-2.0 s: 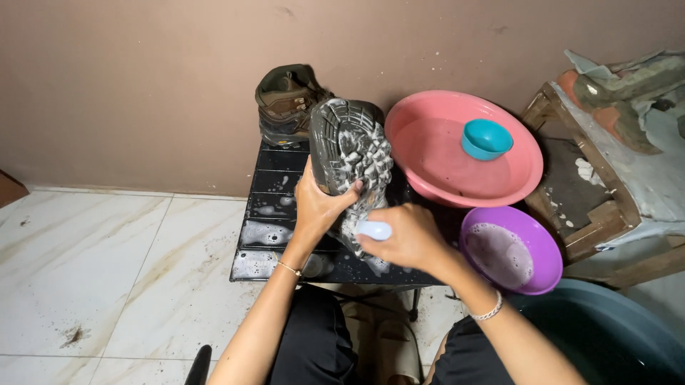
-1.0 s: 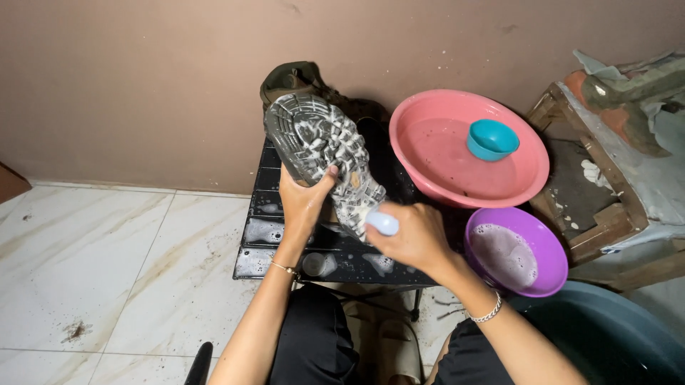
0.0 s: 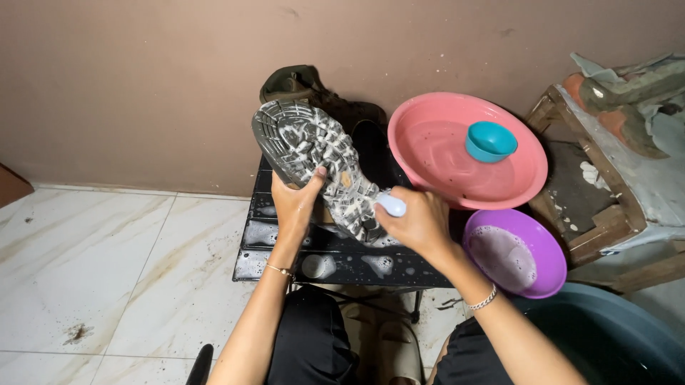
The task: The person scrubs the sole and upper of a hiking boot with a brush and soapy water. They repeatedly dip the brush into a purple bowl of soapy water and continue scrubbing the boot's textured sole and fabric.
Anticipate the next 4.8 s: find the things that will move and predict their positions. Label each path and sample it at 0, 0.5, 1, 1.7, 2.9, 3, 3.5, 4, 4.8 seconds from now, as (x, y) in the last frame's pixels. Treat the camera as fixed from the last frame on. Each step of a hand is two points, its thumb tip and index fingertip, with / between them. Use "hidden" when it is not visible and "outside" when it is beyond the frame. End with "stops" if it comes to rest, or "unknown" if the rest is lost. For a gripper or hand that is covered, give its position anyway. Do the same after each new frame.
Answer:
soapy hiking boot: (318, 164) (309, 165) (305, 161) (300, 164) (305, 168) (304, 169) (299, 169) (300, 167) (293, 168)
pale blue scrub brush: (391, 204) (380, 226) (367, 227) (372, 243) (393, 222) (393, 214) (398, 224) (381, 235) (385, 219)
left hand: (328, 166)/(300, 155) (313, 165)/(285, 158) (307, 162)/(282, 156) (298, 159)/(274, 157) (303, 163)/(278, 159) (303, 163)/(279, 160) (296, 159)/(274, 159) (297, 157)/(273, 159) (284, 154)/(261, 161)
right hand: (373, 205)/(395, 210) (366, 234)/(383, 234) (352, 228)/(370, 234) (363, 249)/(383, 250) (379, 234)/(394, 223) (380, 220)/(398, 214) (388, 233)/(406, 231) (367, 238)/(381, 244) (372, 222)/(388, 223)

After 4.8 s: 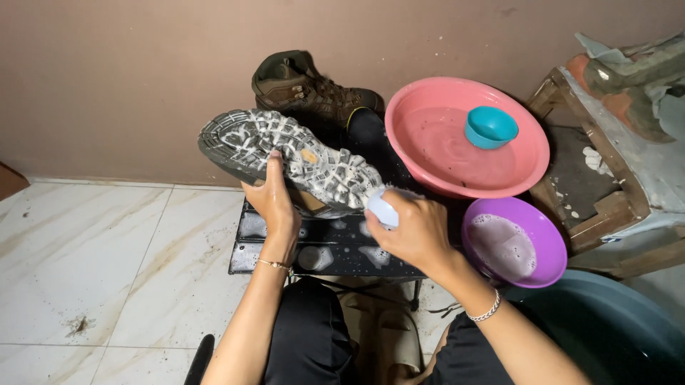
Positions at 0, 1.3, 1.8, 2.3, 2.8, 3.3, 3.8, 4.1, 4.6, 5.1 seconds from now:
pale blue scrub brush: (382, 209) (461, 203) (465, 193) (370, 193) (385, 186) (373, 212) (384, 199) (389, 202) (387, 206) (379, 203)
left hand: (277, 144)/(254, 150) (274, 149)/(250, 158) (283, 145)/(252, 153) (294, 147)/(257, 152) (296, 152)/(262, 154) (297, 153)/(270, 155) stops
right hand: (368, 212)/(386, 213) (442, 213)/(454, 204) (449, 208)/(460, 195) (354, 202)/(371, 188) (369, 187)/(382, 181) (358, 220)/(372, 213) (368, 202)/(383, 200) (374, 206)/(390, 202) (372, 212)/(380, 207) (361, 207)/(373, 202)

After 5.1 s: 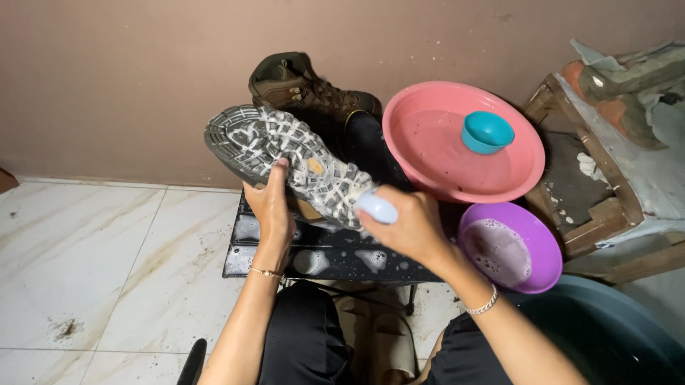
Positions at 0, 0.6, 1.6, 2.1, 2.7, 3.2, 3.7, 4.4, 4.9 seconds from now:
soapy hiking boot: (291, 164) (292, 163) (296, 164) (330, 165) (327, 166) (328, 168) (339, 162) (343, 158) (346, 159)
pale blue scrub brush: (376, 207) (387, 193) (370, 199) (380, 195) (375, 206) (506, 246) (386, 205) (390, 209) (380, 232)
left hand: (290, 155)/(266, 155) (294, 156)/(266, 153) (309, 174)/(273, 158) (345, 185)/(316, 154) (338, 191)/(310, 154) (343, 190)/(306, 151) (348, 177)/(321, 161) (352, 180)/(321, 161) (356, 179)/(326, 159)
right hand: (357, 211)/(370, 206) (370, 189)/(385, 192) (347, 204)/(362, 200) (365, 200)/(381, 199) (356, 210)/(374, 210) (482, 241)/(500, 220) (375, 227)/(379, 222) (372, 233)/(383, 233) (369, 243)/(384, 250)

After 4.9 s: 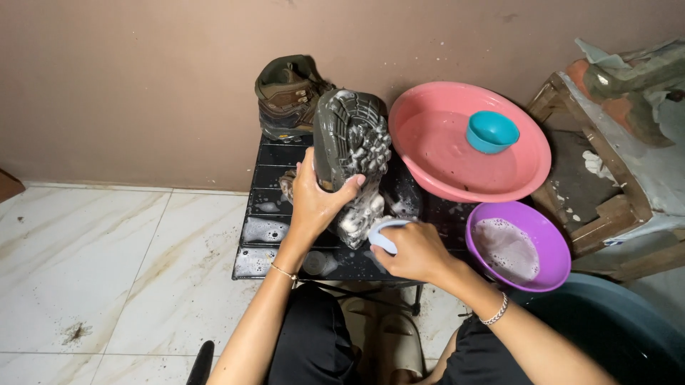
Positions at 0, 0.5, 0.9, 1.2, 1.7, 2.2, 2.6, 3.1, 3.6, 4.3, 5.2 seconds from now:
soapy hiking boot: (352, 160) (315, 171) (303, 224) (296, 254) (292, 260) (289, 262) (288, 263) (288, 264) (285, 264) (276, 255) (262, 230)
pale blue scrub brush: (386, 232) (381, 232) (382, 244) (380, 249) (372, 246) (378, 240) (383, 233) (370, 242) (374, 223) (366, 236) (370, 225)
left hand: (363, 180)/(332, 161) (330, 189)/(289, 159) (327, 249)/(301, 236) (318, 284)/(302, 276) (310, 289)/(273, 281) (302, 289)/(273, 284) (303, 293)/(274, 284) (305, 291)/(273, 283) (301, 291)/(263, 283) (282, 278)/(239, 278) (255, 246)/(250, 240)
right hand: (376, 243)/(391, 250) (376, 228)/(395, 243) (366, 223)/(384, 237) (362, 230)/(398, 239) (359, 230)/(371, 242) (363, 231)/(394, 243) (372, 214)/(399, 231) (355, 236)/(391, 241) (359, 225)/(377, 227) (352, 245)/(364, 240) (355, 235)/(369, 235)

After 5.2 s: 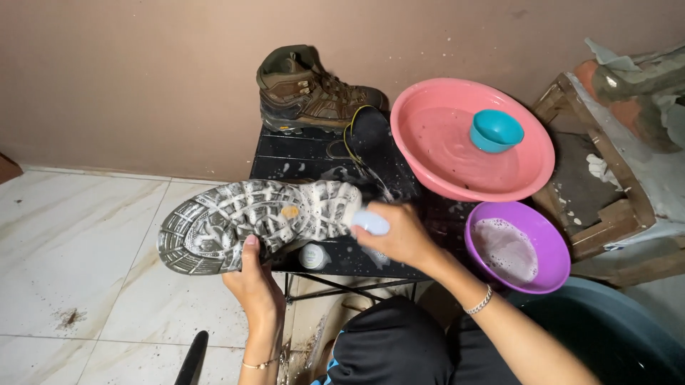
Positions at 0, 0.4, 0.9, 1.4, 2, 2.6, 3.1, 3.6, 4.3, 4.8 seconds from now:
soapy hiking boot: (260, 222) (255, 212) (259, 198) (267, 198) (276, 200) (319, 197) (310, 196) (295, 197) (293, 206) (308, 211)
pale blue scrub brush: (369, 221) (362, 229) (366, 214) (340, 231) (357, 223) (369, 218) (366, 219) (359, 217) (361, 211) (472, 202)
left hand: (252, 238)/(247, 232) (241, 225)/(232, 214) (254, 205)/(236, 206) (272, 199)/(247, 200) (283, 206)/(253, 205) (346, 220)/(304, 201) (330, 222)/(296, 202) (310, 218)/(285, 203) (311, 228)/(286, 212) (303, 231)/(280, 218)
right hand: (354, 230)/(368, 231) (348, 237)/(373, 236) (351, 216)/(372, 219) (328, 239)/(343, 232) (343, 225)/(363, 223) (355, 229)/(379, 226) (351, 228)/(368, 221) (347, 237)/(357, 232) (345, 226)/(363, 232) (457, 208)/(465, 209)

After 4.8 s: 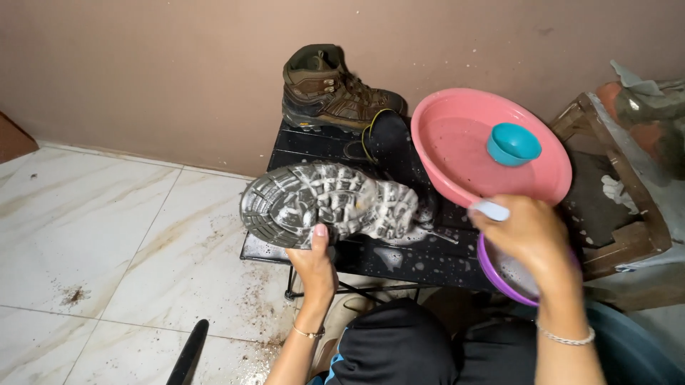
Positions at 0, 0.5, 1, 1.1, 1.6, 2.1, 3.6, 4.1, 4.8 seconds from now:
soapy hiking boot: (326, 205) (348, 208) (343, 202) (336, 202) (337, 201) (335, 219) (322, 220) (324, 223) (325, 230)
pale blue scrub brush: (489, 210) (485, 200) (364, 233) (378, 203) (360, 216) (402, 212) (348, 233) (334, 242) (365, 215)
left hand: (321, 224)/(297, 210) (343, 227)/(317, 213) (332, 223)/(307, 200) (338, 221)/(309, 197) (335, 219)/(305, 195) (319, 236)/(305, 216) (308, 235)/(295, 215) (307, 245)/(296, 226) (325, 252)/(312, 234)
right hand: (474, 215)/(481, 216) (469, 213)/(477, 190) (347, 248)/(365, 236) (361, 209)/(383, 202) (342, 225)/(365, 220) (391, 217)/(400, 206) (335, 240)/(350, 237) (320, 251)/(334, 244) (347, 215)/(363, 212)

